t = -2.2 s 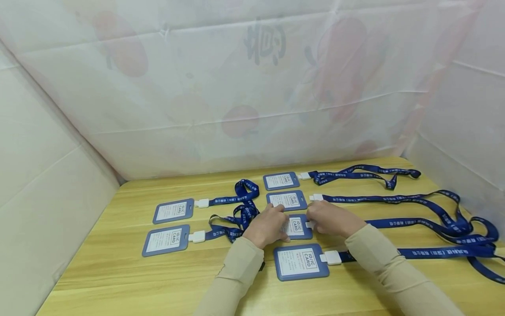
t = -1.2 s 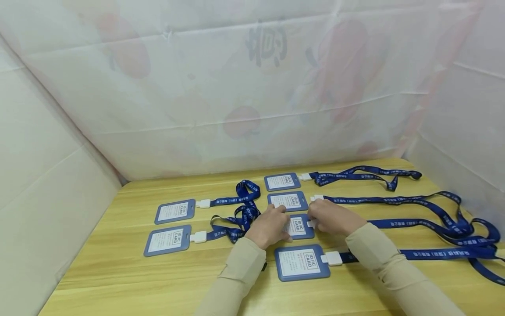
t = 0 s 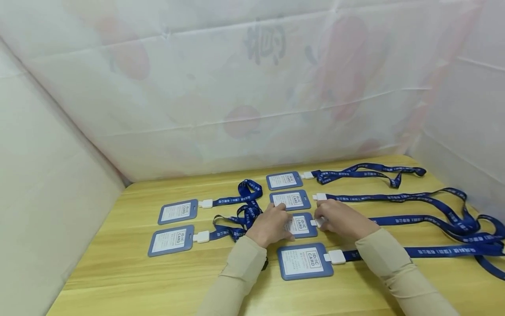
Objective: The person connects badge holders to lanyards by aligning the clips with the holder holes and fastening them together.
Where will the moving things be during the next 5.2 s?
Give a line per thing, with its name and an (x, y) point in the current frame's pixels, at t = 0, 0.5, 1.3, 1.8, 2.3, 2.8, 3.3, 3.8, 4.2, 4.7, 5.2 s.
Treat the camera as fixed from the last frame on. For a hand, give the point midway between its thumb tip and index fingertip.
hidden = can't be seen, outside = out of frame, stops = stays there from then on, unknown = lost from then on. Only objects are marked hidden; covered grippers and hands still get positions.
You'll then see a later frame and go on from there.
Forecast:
left hand: (298, 233) (299, 233) (298, 234) (298, 228) (296, 220) (294, 213) (292, 211) (290, 207) (287, 204) (288, 203) (284, 206)
right hand: (321, 228) (321, 227) (325, 227) (332, 224) (328, 222) (323, 219) (324, 213) (324, 210) (325, 207) (324, 205) (325, 203)

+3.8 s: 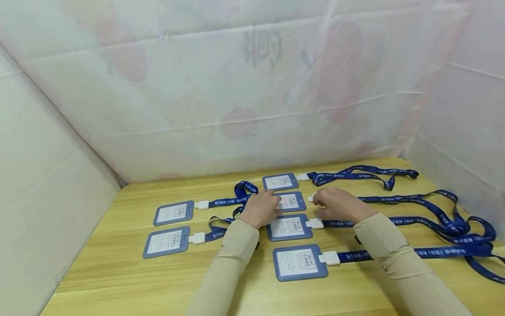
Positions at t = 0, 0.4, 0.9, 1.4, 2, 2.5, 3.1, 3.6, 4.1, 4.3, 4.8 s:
right hand: (319, 211) (320, 208) (319, 206) (320, 204) stops

